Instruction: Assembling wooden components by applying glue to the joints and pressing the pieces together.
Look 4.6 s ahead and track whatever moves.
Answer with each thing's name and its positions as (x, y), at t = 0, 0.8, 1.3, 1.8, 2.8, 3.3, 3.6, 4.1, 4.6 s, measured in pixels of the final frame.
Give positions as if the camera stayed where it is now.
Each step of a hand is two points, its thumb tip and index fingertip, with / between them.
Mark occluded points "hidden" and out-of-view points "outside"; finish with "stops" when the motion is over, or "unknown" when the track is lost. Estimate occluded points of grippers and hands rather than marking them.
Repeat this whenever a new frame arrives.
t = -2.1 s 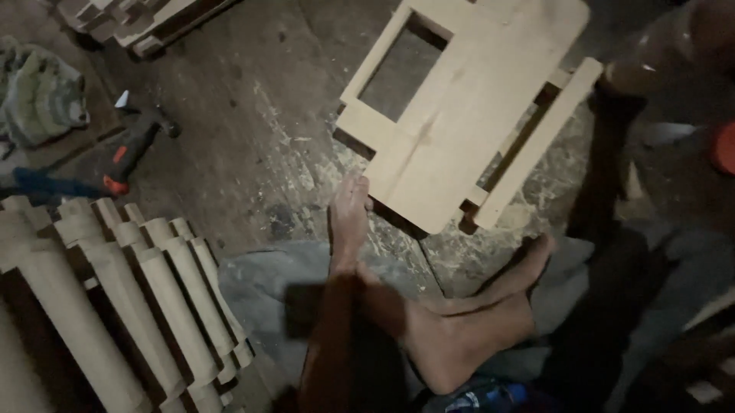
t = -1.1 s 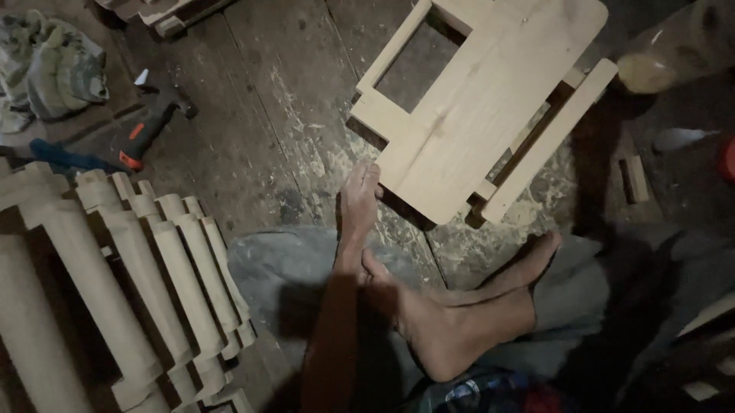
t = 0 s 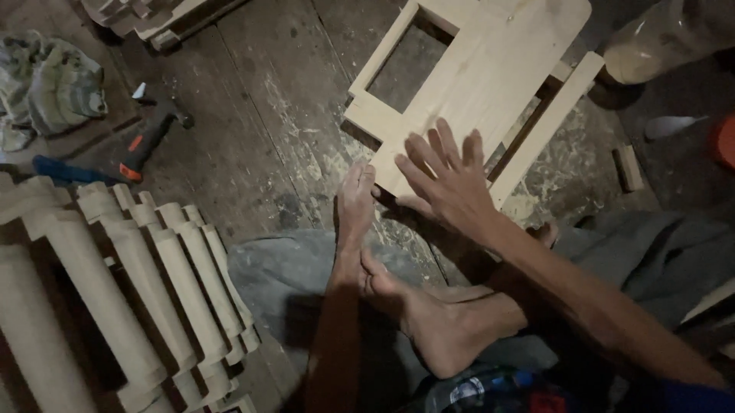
right hand: (398, 192)/(401, 156) (397, 210)/(401, 167) (399, 205)/(403, 157) (397, 192)/(401, 146) (396, 222)/(387, 173) (390, 228)/(382, 182) (400, 215)/(390, 173) (401, 191)/(410, 138) (399, 213)/(396, 157)

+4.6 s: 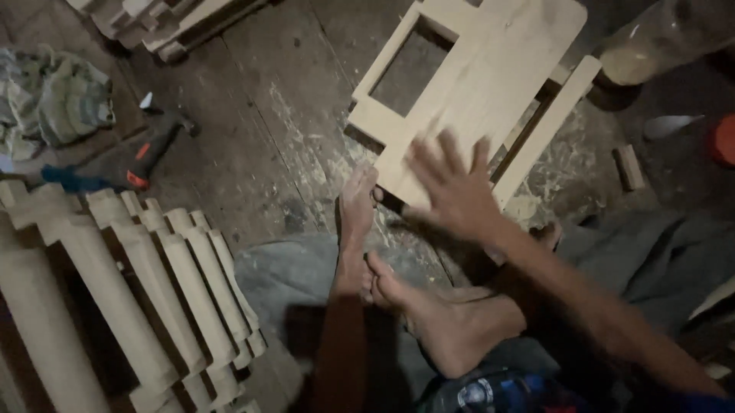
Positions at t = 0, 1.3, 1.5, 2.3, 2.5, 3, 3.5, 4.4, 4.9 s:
folding wooden stool: (477, 94) (484, 85) (483, 88) (493, 83) (492, 85) (490, 88) (475, 92) (525, 103) (661, 65)
small white glue bottle: (667, 125) (667, 125) (667, 125) (667, 125) (667, 125) (667, 125) (667, 125) (718, 118) hidden
left hand: (372, 166)/(382, 177) (376, 164)/(381, 181) (375, 166)/(379, 184) (389, 97)/(354, 69) (329, 95)/(299, 69) (383, 123)/(356, 96) (355, 164)/(364, 174) (426, 173)/(425, 196) (565, 88)/(559, 119)
right hand: (408, 211)/(403, 155) (391, 256)/(386, 187) (419, 245)/(412, 198) (517, 138)/(536, 105) (514, 138)/(536, 107) (516, 144)/(534, 113) (654, 168)/(701, 155) (707, 113)/(697, 113) (680, 142)/(699, 130)

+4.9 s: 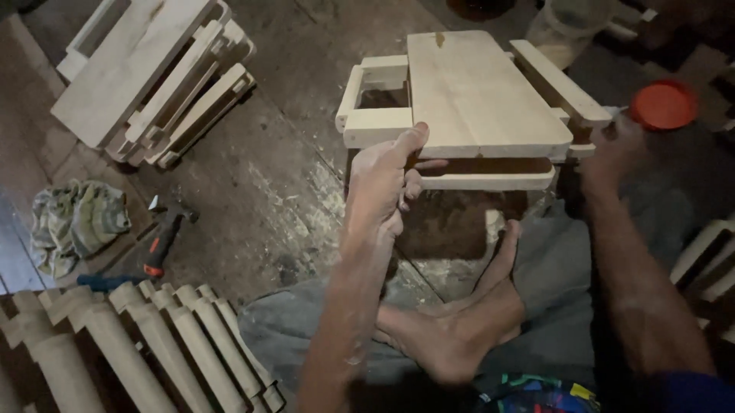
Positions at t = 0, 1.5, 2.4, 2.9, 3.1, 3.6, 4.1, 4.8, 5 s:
folding wooden stool: (471, 98) (429, 137) (423, 137) (408, 129) (400, 120) (390, 119) (374, 117) (388, 126) (390, 131)
small white glue bottle: hidden hidden (478, 193) (460, 202) (434, 207) (407, 216) (406, 217) (366, 211) (358, 211)
left hand: (412, 128)/(427, 148) (356, 215)/(360, 211) (399, 244)/(361, 212) (375, 234)/(345, 199) (354, 222)/(329, 180) (334, 201)/(310, 166) (314, 197)/(306, 165) (355, 216)/(322, 190) (347, 218)/(323, 192)
right hand: (599, 130)/(610, 116) (582, 158)/(603, 124) (489, 201)/(482, 182) (472, 213)/(460, 195) (445, 220)/(431, 198) (418, 225)/(405, 208) (414, 225)/(405, 210) (377, 211)/(368, 198) (376, 212)/(363, 202)

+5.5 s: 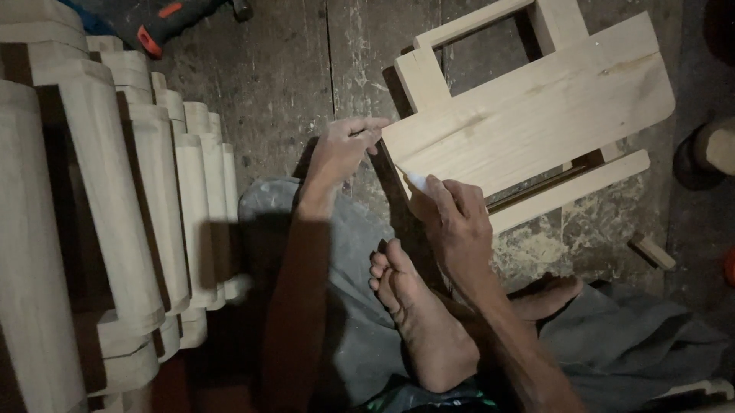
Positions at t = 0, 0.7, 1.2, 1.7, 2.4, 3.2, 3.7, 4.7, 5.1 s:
small white glue bottle: (419, 182) (416, 184) (421, 185) (425, 183) (428, 182) (446, 175) (454, 171) (420, 188) (418, 193)
right hand: (423, 197)/(429, 180) (426, 198)/(424, 181) (420, 199)/(429, 182) (430, 201)/(436, 182) (436, 205)/(439, 181) (448, 184)/(457, 176) (454, 182)/(464, 170) (429, 205)/(429, 188) (419, 204)/(427, 193)

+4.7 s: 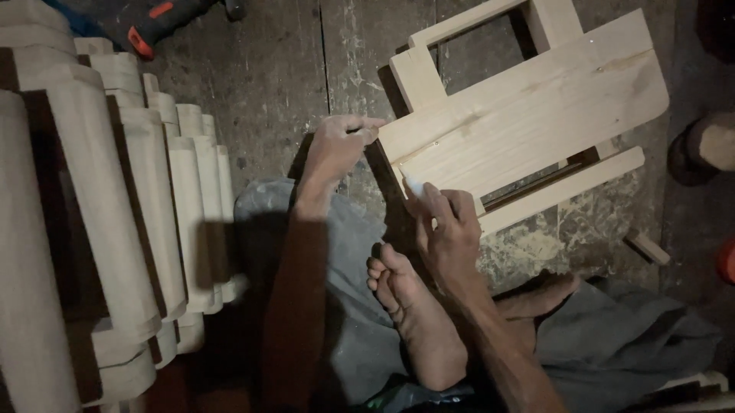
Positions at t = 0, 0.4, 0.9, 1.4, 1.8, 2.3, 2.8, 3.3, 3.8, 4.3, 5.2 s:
folding wooden stool: (524, 115) (525, 118) (526, 116) (523, 116) (523, 116) (523, 116) (522, 115) (521, 114) (518, 134) (521, 128) (549, 134)
small white glue bottle: (415, 186) (413, 191) (412, 189) (435, 175) (443, 172) (448, 168) (446, 168) (506, 174) (589, 208) (600, 184) (702, 249)
left hand: (372, 131)/(381, 123) (368, 128)/(378, 120) (368, 128)/(378, 119) (365, 131)/(380, 122) (367, 132)/(378, 122) (367, 130)/(377, 123) (370, 128)/(380, 121) (376, 121)/(378, 118) (381, 130)/(376, 128) (396, 175)/(389, 167) (433, 198)/(434, 196)
right hand: (423, 203)/(423, 186) (414, 203)/(422, 192) (415, 202)/(422, 188) (438, 186)/(444, 176) (442, 182)/(450, 172) (449, 181)/(457, 169) (449, 181)/(456, 173) (502, 177)/(510, 164) (598, 207)/(576, 218) (592, 186)/(596, 182) (687, 257)/(704, 250)

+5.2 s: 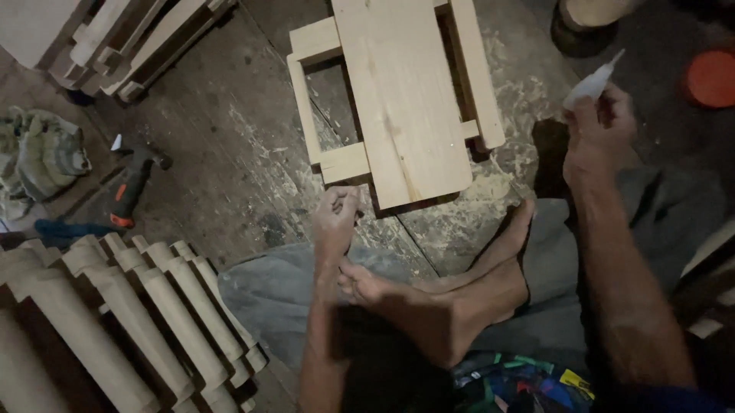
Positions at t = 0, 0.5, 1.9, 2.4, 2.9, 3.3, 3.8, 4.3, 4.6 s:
folding wooden stool: (400, 92) (396, 91) (373, 111) (373, 112) (374, 112) (371, 112) (363, 111) (360, 115) (356, 115)
small white glue bottle: (590, 86) (630, 66) (564, 92) stops
small wooden block: (565, 120) (565, 120) (565, 120) (565, 120) (569, 138) (565, 141) (564, 142) (557, 153) (557, 153)
left hand: (353, 196)/(357, 193) (316, 180)/(299, 175) (324, 193)/(308, 195) (325, 190)/(315, 199) (326, 190)/(317, 199) (323, 188)/(314, 196) (312, 182)/(306, 191) stops
right hand: (584, 101)/(595, 85) (630, 67)/(642, 65) (553, 95)/(573, 95) (566, 112)/(613, 85) (571, 157)/(578, 139) (566, 156)/(574, 147) (560, 150)/(573, 142) (470, 108)/(465, 115) (470, 112)/(469, 101)

